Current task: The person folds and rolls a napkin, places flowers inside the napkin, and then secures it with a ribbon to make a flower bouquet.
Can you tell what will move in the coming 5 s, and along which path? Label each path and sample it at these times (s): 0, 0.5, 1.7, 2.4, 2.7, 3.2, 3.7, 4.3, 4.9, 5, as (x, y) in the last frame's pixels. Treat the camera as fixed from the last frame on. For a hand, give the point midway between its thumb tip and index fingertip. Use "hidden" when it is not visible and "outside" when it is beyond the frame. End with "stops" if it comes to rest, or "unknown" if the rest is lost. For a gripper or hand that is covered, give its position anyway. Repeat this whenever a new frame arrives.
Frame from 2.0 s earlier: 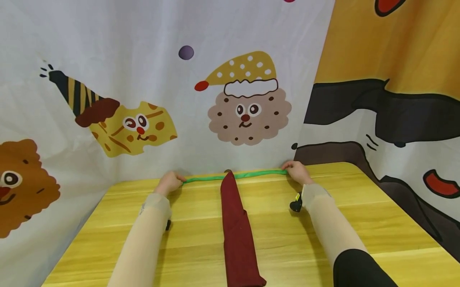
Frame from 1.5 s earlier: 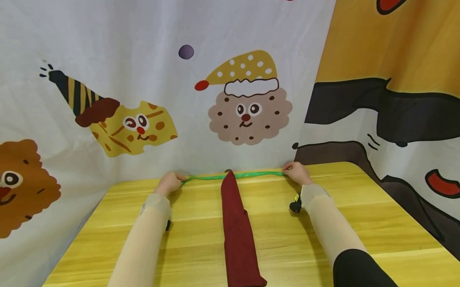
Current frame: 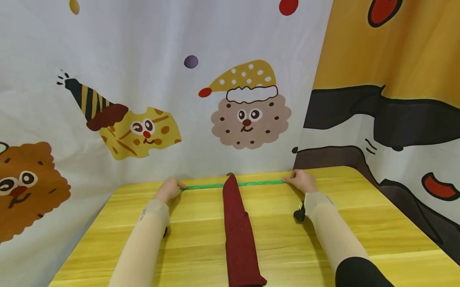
green satin ribbon: (241, 184) (241, 187) (242, 190) (244, 197) (244, 198) (246, 201) (246, 204) (246, 206) stops
left hand: (182, 191) (183, 194) (180, 199) (177, 204) (176, 206) (175, 210) (173, 214) (171, 217) stops
right hand: (290, 181) (292, 185) (291, 188) (293, 192) (294, 193) (295, 196) (296, 200) stops

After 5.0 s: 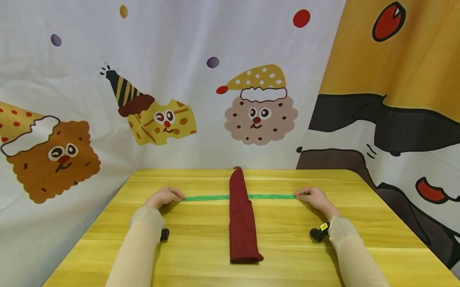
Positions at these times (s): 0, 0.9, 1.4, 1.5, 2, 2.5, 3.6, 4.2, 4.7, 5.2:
left hand: (183, 201) (183, 201) (183, 200) (183, 200) (184, 200) (184, 201) (184, 200) (181, 204) (174, 202) (175, 189)
right hand: (298, 196) (297, 198) (297, 197) (298, 198) (298, 198) (298, 198) (298, 197) (300, 200) (303, 198) (304, 187)

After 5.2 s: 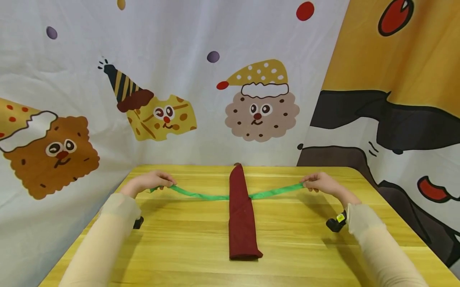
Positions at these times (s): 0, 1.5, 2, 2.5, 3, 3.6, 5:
green satin ribbon: (252, 197) (253, 197) (253, 197) (253, 197) (255, 196) (254, 196) (241, 193)
left hand: (175, 186) (227, 188) (226, 191) (233, 192) (236, 189) (234, 187) (243, 188)
right hand: (304, 185) (269, 191) (266, 189) (266, 189) (263, 187) (257, 190) (247, 193)

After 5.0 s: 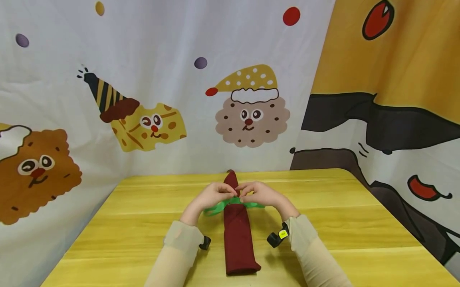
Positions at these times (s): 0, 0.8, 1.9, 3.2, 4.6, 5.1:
green satin ribbon: (234, 202) (234, 201) (234, 202) (235, 190) (233, 195) (232, 198)
left hand: (236, 196) (236, 189) (237, 197) (231, 190) (216, 196) (215, 200)
right hand: (241, 202) (241, 202) (242, 200) (247, 191) (251, 194) (251, 196)

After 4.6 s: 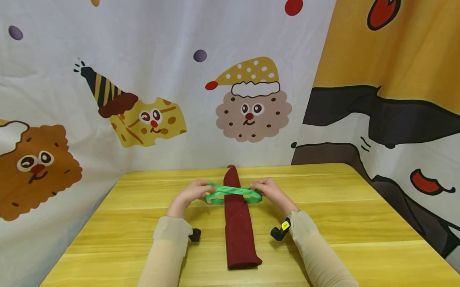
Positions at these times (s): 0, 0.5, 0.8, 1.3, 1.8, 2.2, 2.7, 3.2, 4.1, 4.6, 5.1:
left hand: (217, 192) (215, 195) (214, 197) (208, 195) (199, 193) (191, 192) (185, 196) (183, 199) (182, 201) (181, 203) (181, 196)
right hand: (251, 189) (252, 192) (251, 191) (258, 190) (268, 191) (269, 191) (275, 188) (283, 191) (294, 192) (293, 193) (306, 187)

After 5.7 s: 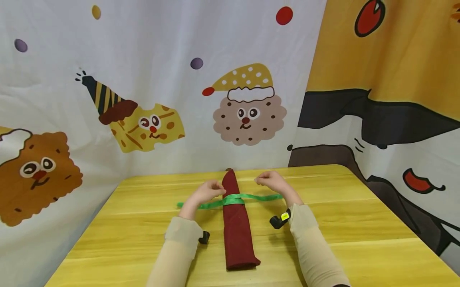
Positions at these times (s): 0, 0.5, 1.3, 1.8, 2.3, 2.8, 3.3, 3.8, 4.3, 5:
left hand: (225, 193) (227, 197) (227, 207) (225, 204) (231, 198) (230, 199) (231, 199) (231, 201) (227, 201) (227, 201)
right hand: (257, 181) (242, 191) (241, 198) (239, 195) (239, 198) (237, 200) (237, 196) (237, 196) (244, 192) (236, 199)

